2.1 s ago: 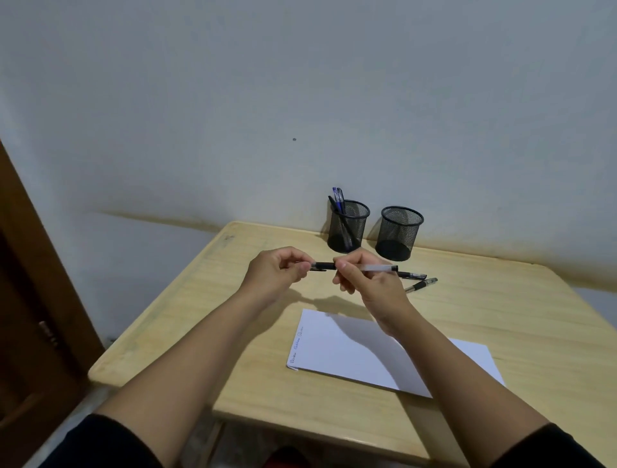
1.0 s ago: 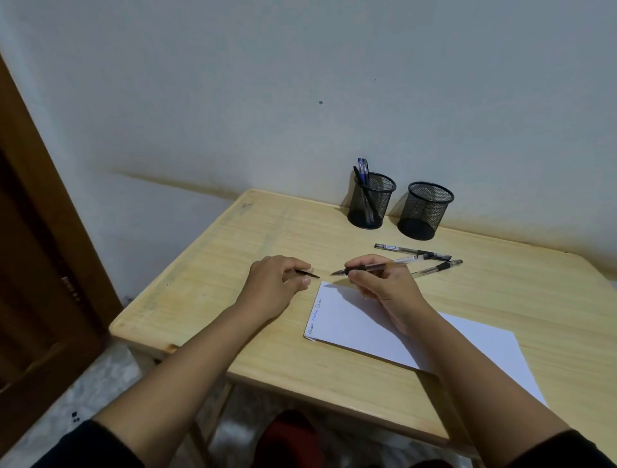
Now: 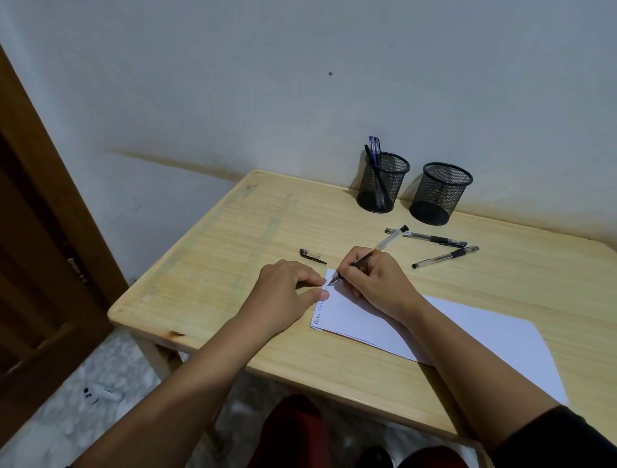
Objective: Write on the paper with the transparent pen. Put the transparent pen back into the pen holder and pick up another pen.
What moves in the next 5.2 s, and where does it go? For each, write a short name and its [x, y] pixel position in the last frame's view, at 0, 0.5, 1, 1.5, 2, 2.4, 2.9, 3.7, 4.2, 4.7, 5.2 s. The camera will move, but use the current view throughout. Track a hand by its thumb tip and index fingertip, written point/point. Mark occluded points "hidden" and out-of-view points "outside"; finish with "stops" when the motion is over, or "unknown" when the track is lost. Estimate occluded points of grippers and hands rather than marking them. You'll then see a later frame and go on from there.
clear pen with black grip: [369, 255] [370, 255] [370, 255] [371, 254] [389, 241] [388, 229] [393, 213] [441, 219] [513, 139] [454, 148] [437, 183]
clear pen cap with black clip: [312, 256] [312, 256] [312, 256] [312, 256] [314, 259] [318, 243] [342, 222] [408, 184] [514, 100] [455, 123] [434, 157]
left hand: [328, 289]/[325, 276] [327, 289]/[323, 277] [328, 289]/[324, 277] [328, 289]/[324, 277] [315, 262]/[315, 254] [311, 241]/[316, 237] [341, 221]/[346, 217] [402, 179]/[415, 172] [464, 179]/[435, 158] [455, 185]/[426, 162] [439, 212]/[433, 203]
right hand: [343, 268]/[340, 282] [344, 266]/[339, 277] [345, 266]/[340, 276] [345, 264]/[339, 276] [357, 246]/[355, 246] [365, 227]/[362, 231] [367, 209]/[370, 217] [436, 208]/[429, 209] [504, 141]/[509, 140] [451, 153]/[451, 154] [471, 197]/[473, 190]

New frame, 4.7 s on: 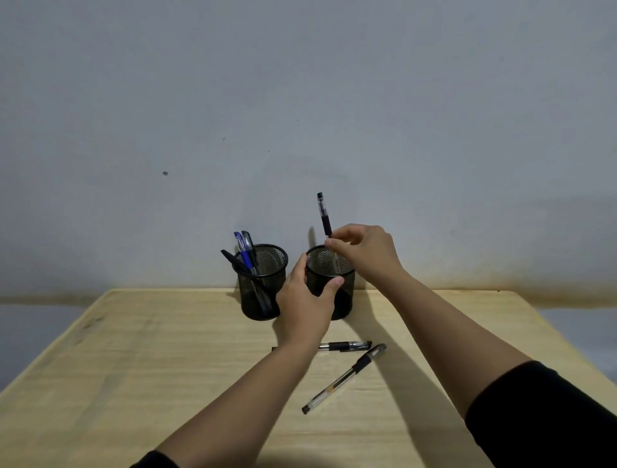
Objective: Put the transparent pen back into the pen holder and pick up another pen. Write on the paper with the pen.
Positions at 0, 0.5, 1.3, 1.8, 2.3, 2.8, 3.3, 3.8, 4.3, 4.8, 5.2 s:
clear pen with black grip: [328, 232] [323, 268] stops
clear pen with black grip and amber refill: [344, 378] [344, 378] [345, 388] [203, 374] [194, 412] [242, 417] [220, 407] [209, 416] [209, 417] [211, 416] [213, 413]
clear pen cap with black clip: [322, 204] [313, 241] stops
clear pen cap with black clip: [377, 351] [377, 351] [343, 316] [154, 351] [112, 390] [139, 444] [127, 459] stops
left hand: [340, 274]/[305, 249] [324, 319]/[318, 304] [318, 338]/[315, 316] [167, 341]/[159, 340] [99, 383]/[90, 387] [139, 438]/[138, 432] outside/[142, 467] outside outside outside outside
right hand: [325, 238]/[328, 237] [358, 290]/[359, 278] [343, 342]/[364, 307] [246, 380]/[246, 373] [182, 380]/[166, 399] [224, 386]/[207, 390] [190, 422]/[182, 433] [189, 432]/[184, 456] [191, 438]/[183, 459] [193, 436]/[186, 457] [195, 432]/[192, 452]

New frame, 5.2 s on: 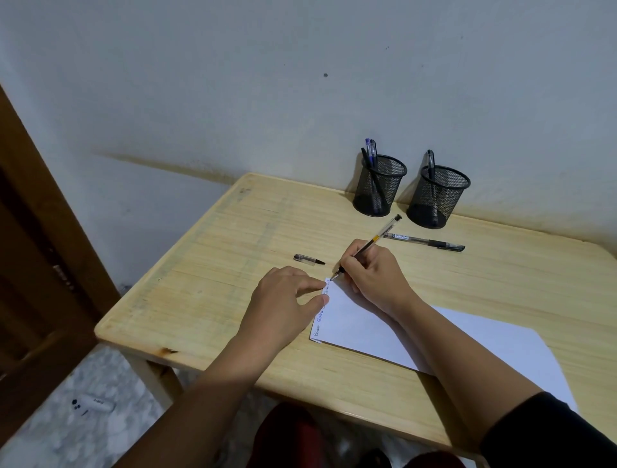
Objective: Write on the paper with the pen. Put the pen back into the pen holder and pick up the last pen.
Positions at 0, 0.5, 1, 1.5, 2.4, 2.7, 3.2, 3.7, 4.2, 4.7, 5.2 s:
clear pen with black grip and amber refill: [367, 246] [368, 246] [406, 225] [433, 211] [445, 226] [496, 206] [499, 122] [440, 166] [434, 186] stops
smoky black pen with label: [424, 241] [424, 241] [424, 241] [424, 241] [424, 241] [424, 241] [424, 241] [424, 241] [424, 241] [455, 229] [441, 210]
clear pen cap with black clip: [309, 260] [309, 260] [312, 256] [346, 224] [391, 204] [477, 159] [510, 84] [437, 143] [431, 159] stops
smoky pen cap with black clip: [456, 247] [456, 247] [456, 247] [456, 247] [456, 247] [456, 247] [456, 247] [456, 247] [456, 247] [482, 222] [425, 219]
left hand: [327, 292]/[325, 277] [326, 290]/[324, 276] [304, 253]/[309, 246] [351, 228]/[357, 220] [381, 199]/[396, 197] [470, 158]/[481, 135] [459, 187]/[423, 161] [447, 193]/[426, 165] [423, 231]/[422, 222] [427, 237]/[434, 235] [423, 188]/[426, 184]
right hand: [347, 259]/[344, 270] [347, 257]/[344, 268] [382, 223]/[374, 226] [405, 209]/[410, 216] [480, 220]/[435, 219] [490, 211]/[482, 210] [490, 128]/[490, 128] [442, 171]/[441, 168] [453, 234]/[457, 228] [455, 230]/[465, 227] [413, 217]/[409, 197]

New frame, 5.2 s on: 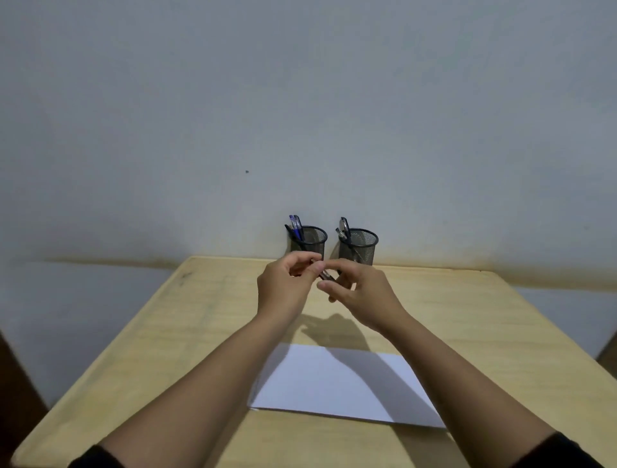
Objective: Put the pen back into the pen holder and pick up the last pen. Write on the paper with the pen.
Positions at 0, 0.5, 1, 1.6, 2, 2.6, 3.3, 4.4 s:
smoky black pen with label: [328, 277] [314, 291] [346, 305] [329, 323] [298, 340] [291, 353] [294, 350] [320, 319]
smoky pen cap with black clip: [334, 280] [266, 289] [221, 304] [226, 327] [230, 343] [230, 343] [230, 343] hidden
left hand: [322, 258]/[324, 254] [256, 280]/[259, 282] [214, 292]/[215, 292] [239, 322]/[240, 322] [255, 395]/[255, 379] [248, 392]/[255, 377] [249, 393]/[255, 378] [244, 325]/[244, 318]
right hand: [318, 282]/[313, 266] [283, 288]/[273, 284] [323, 295]/[310, 302] [305, 318]/[290, 317] [272, 360]/[269, 371] [266, 380]/[260, 393] [270, 374]/[263, 389] [299, 317]/[283, 323]

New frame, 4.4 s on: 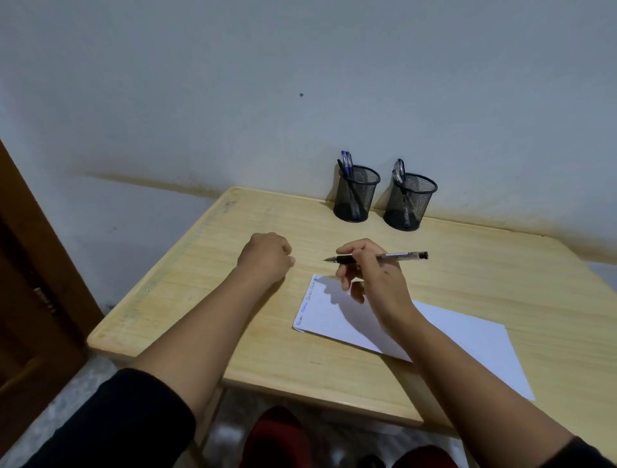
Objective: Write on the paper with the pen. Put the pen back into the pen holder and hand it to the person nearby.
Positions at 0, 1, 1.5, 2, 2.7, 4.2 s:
smoky black pen with label: [377, 258] [369, 252] [339, 236] [371, 220] [563, 232] hidden
smoky pen cap with black clip: hidden [325, 236] [306, 208] [348, 170] hidden hidden
left hand: [291, 256]/[289, 250] [321, 232]/[326, 229] [301, 205]/[307, 197] [343, 178]/[345, 170] [458, 177]/[433, 156] outside
right hand: [355, 252]/[339, 256] [344, 242]/[342, 241] [344, 229]/[330, 227] [354, 198]/[357, 177] [575, 201]/[576, 196] outside

